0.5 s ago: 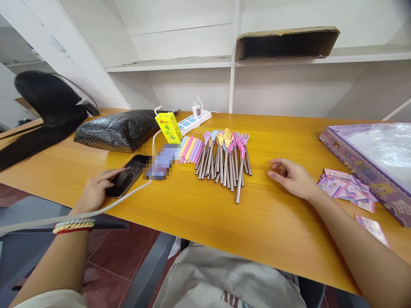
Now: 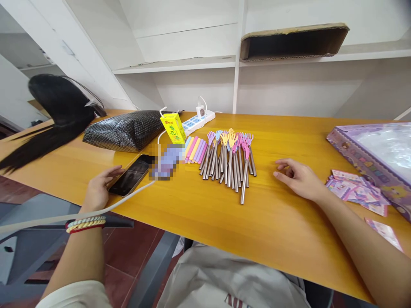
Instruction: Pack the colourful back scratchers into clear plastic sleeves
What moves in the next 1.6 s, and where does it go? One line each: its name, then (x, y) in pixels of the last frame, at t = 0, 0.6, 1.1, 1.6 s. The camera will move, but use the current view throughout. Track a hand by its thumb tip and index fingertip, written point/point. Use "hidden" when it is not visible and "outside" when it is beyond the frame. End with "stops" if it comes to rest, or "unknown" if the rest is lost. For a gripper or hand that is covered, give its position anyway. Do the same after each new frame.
left hand: (113, 177)/(120, 168) (117, 178)/(123, 172) (134, 191)/(113, 174) (135, 189)/(109, 172)

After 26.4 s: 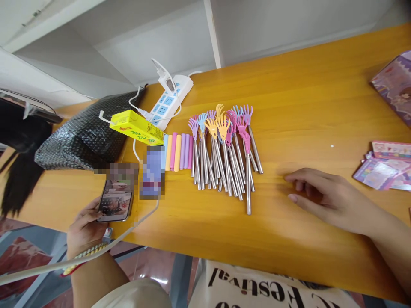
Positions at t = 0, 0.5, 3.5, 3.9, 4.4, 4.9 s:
left hand: (105, 213)/(108, 198) (119, 211)/(115, 197) (108, 207)/(114, 196) (116, 208)/(116, 197) (121, 206)/(117, 197) (121, 205)/(117, 196)

